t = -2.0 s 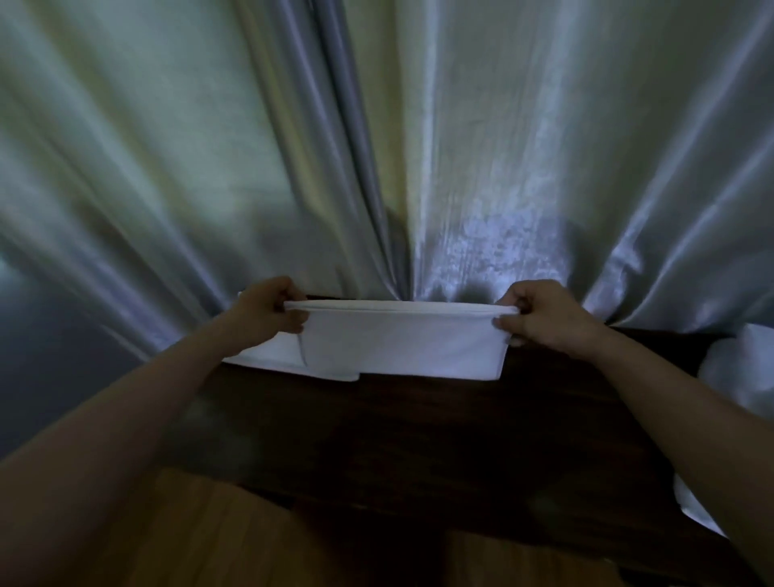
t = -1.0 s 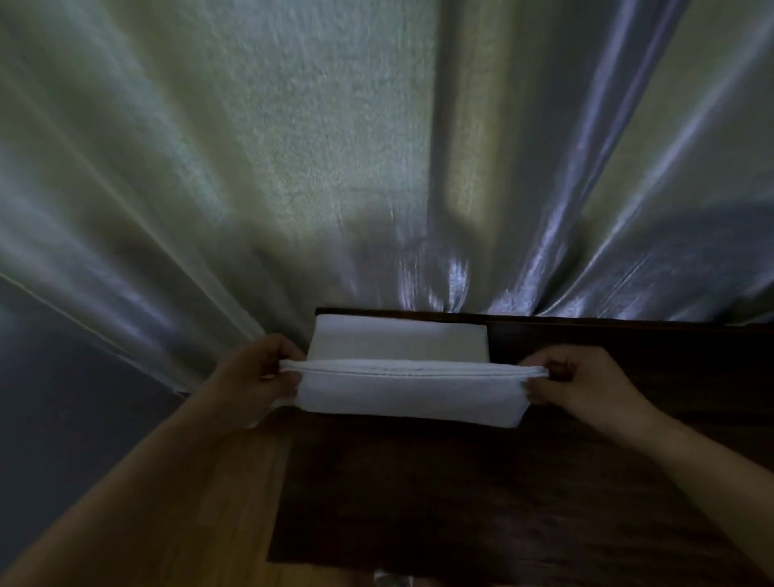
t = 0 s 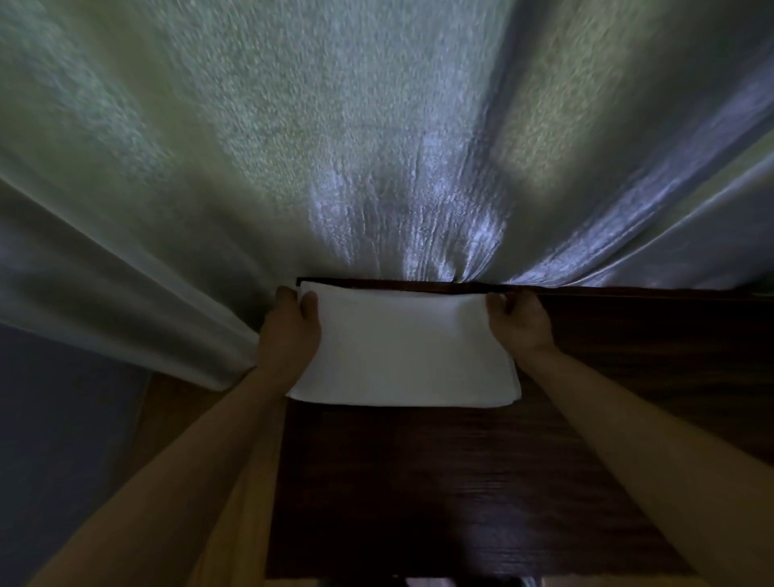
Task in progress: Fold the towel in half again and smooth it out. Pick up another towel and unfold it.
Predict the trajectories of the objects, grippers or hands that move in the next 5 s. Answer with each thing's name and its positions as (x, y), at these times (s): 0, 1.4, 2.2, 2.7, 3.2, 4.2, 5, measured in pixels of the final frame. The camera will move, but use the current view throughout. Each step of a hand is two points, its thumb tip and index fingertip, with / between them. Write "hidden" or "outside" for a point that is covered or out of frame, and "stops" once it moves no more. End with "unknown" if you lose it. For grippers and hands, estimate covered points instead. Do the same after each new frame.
white hand towel: (405, 347) (421, 340) stops
left hand: (308, 291)/(298, 308) (376, 348)/(352, 289) (469, 346)/(455, 304) outside outside outside outside
right hand: (493, 293)/(500, 309) (431, 345)/(442, 295) (499, 359)/(500, 304) outside outside outside outside

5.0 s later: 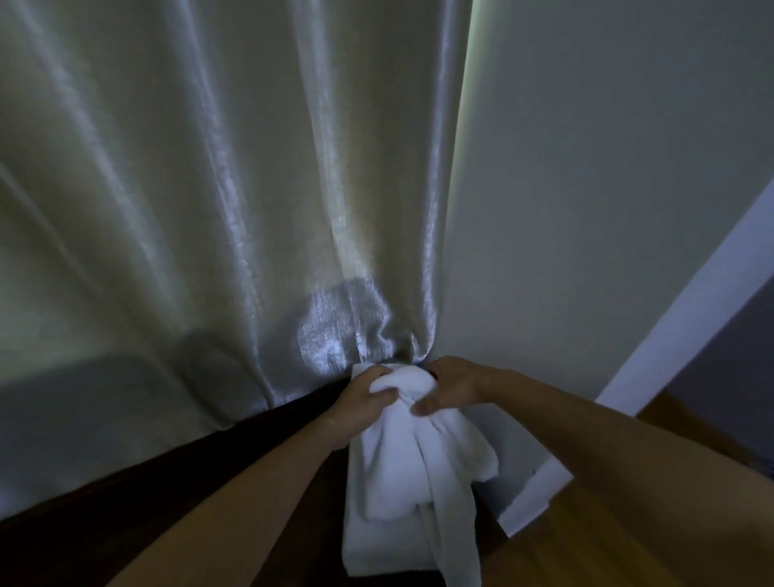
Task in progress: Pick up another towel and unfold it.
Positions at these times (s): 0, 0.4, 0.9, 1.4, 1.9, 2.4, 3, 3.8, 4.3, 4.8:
white hand towel: (417, 448) (404, 359) (304, 337) (23, 380) outside outside outside outside outside outside
left hand: (393, 391)/(399, 383) (381, 330)/(366, 321) (252, 287)/(279, 287) outside outside outside outside outside outside unknown
right hand: (412, 412)/(416, 384) (385, 280)/(408, 270) (333, 225)/(365, 217) outside outside outside outside outside/(5, 158) outside outside

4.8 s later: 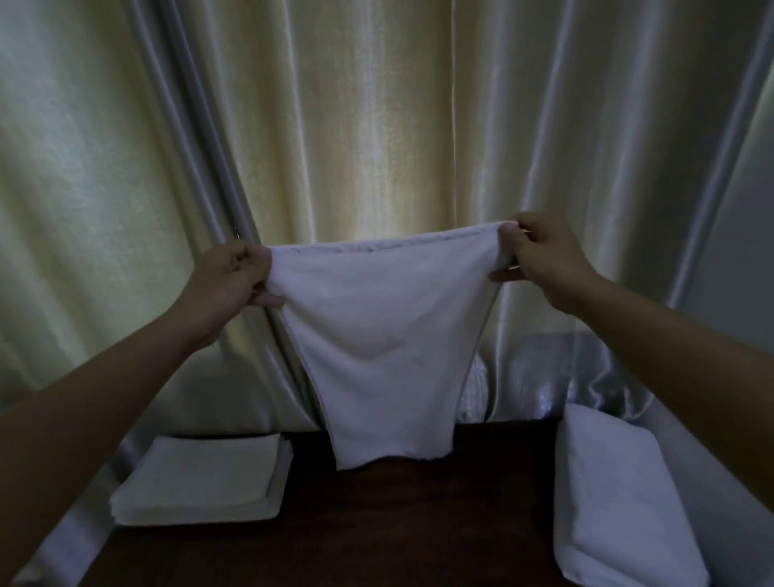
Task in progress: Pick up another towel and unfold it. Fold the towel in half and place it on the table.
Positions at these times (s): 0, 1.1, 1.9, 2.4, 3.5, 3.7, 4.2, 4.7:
white hand towel: (387, 339) (393, 562) (396, 564) (396, 565) (400, 562) (401, 560) (394, 538) (385, 455)
left hand: (268, 250)/(272, 270) (319, 469)/(319, 477) (338, 473)/(336, 480) (343, 479)/(342, 483) (344, 481)/(345, 482) (348, 480)/(351, 481) (332, 468)/(335, 466) (302, 422)/(305, 419)
right hand: (507, 222)/(495, 238) (458, 477)/(461, 493) (432, 491)/(434, 491) (432, 493)/(433, 495) (445, 486)/(445, 485) (444, 484)/(445, 483) (453, 470)/(450, 466) (460, 413)/(458, 411)

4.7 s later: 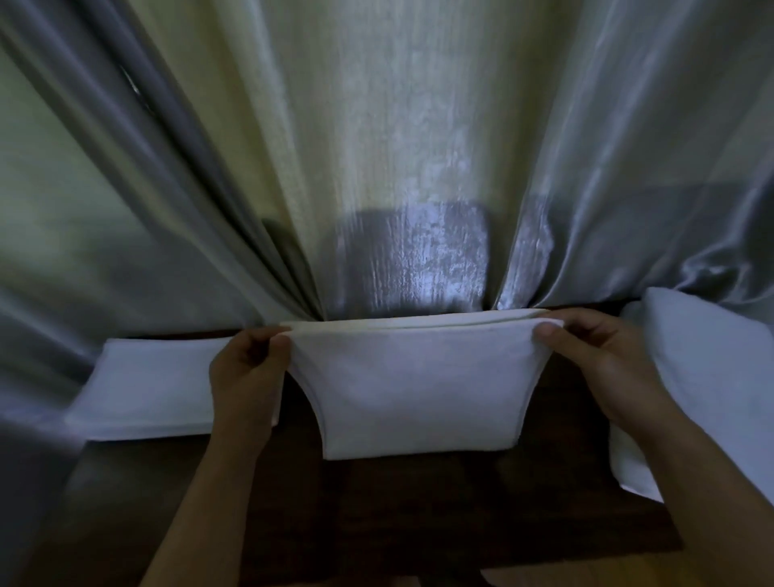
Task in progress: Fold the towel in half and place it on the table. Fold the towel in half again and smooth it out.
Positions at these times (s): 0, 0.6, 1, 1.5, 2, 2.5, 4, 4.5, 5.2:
white hand towel: (417, 387) (423, 372) (431, 395) (417, 374) (414, 324) (414, 479) (412, 437) stops
left hand: (283, 337)/(286, 333) (272, 307)/(281, 308) (293, 345)/(289, 334) (273, 319)/(273, 321) (268, 281)/(268, 284) (300, 546)/(310, 544) (333, 390)/(320, 380) (389, 452)/(375, 399) (383, 437)/(365, 386)
right hand: (545, 326)/(535, 318) (583, 306)/(578, 275) (599, 304)/(592, 291) (555, 300)/(552, 286) (544, 261)/(542, 249) (532, 535)/(522, 535) (486, 393)/(495, 378) (425, 445)/(432, 402) (480, 399)/(484, 395)

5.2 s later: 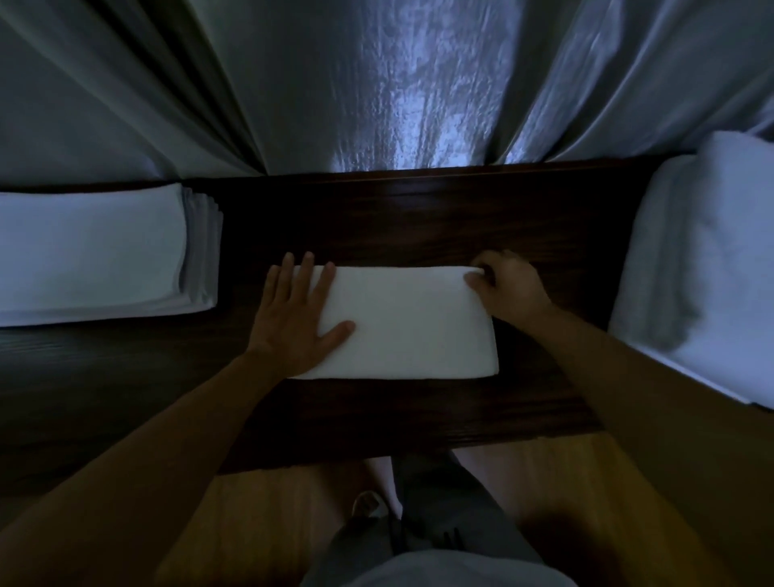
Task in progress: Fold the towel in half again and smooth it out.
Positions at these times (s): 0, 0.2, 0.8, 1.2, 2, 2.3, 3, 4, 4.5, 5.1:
white hand towel: (389, 322) (389, 322) (389, 322) (382, 322) (216, 307) outside outside (79, 252) stops
left hand: (351, 322)/(327, 261) (351, 322)/(329, 263) (353, 324)/(335, 264) (303, 290)/(297, 269) outside outside outside outside (42, 226)/(41, 188) (26, 276)/(15, 202)
right hand: (470, 277)/(475, 273) (480, 277)/(488, 263) (453, 307)/(457, 266) (462, 286)/(467, 266) (413, 235)/(414, 224) (157, 127)/(170, 108) (63, 183)/(41, 166) (152, 224)/(187, 220) (45, 241)/(52, 193) (86, 242)/(101, 187)

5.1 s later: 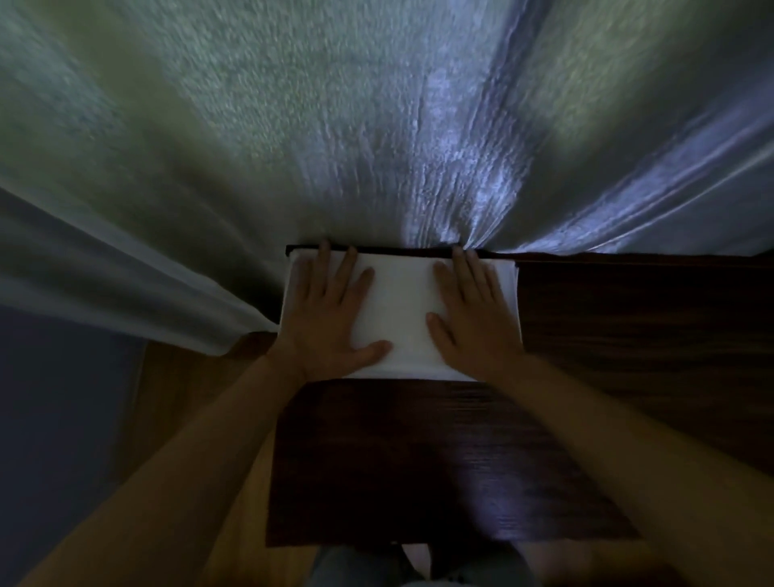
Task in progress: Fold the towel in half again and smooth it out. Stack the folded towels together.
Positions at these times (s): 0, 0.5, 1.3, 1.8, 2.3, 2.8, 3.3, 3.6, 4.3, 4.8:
white hand towel: (399, 317) (399, 317) (399, 317) (403, 312) (401, 312) (417, 335) (627, 348) (766, 385) outside outside
stack of folded white towels: (414, 374) (414, 374) (414, 374) (402, 365) (400, 366) (409, 384) (576, 400) (680, 431) outside outside
left hand: (385, 342)/(366, 269) (362, 316)/(335, 259) (320, 290)/(294, 305) (330, 294)/(311, 307) (331, 289)/(295, 299) (353, 298)/(320, 304) (552, 296)/(498, 310) (696, 320)/(587, 310) outside outside
right hand: (433, 313)/(445, 261) (435, 314)/(440, 269) (471, 298)/(490, 309) (469, 301)/(477, 310) (465, 297)/(478, 310) (489, 331)/(502, 350) (742, 407)/(708, 420) outside outside outside

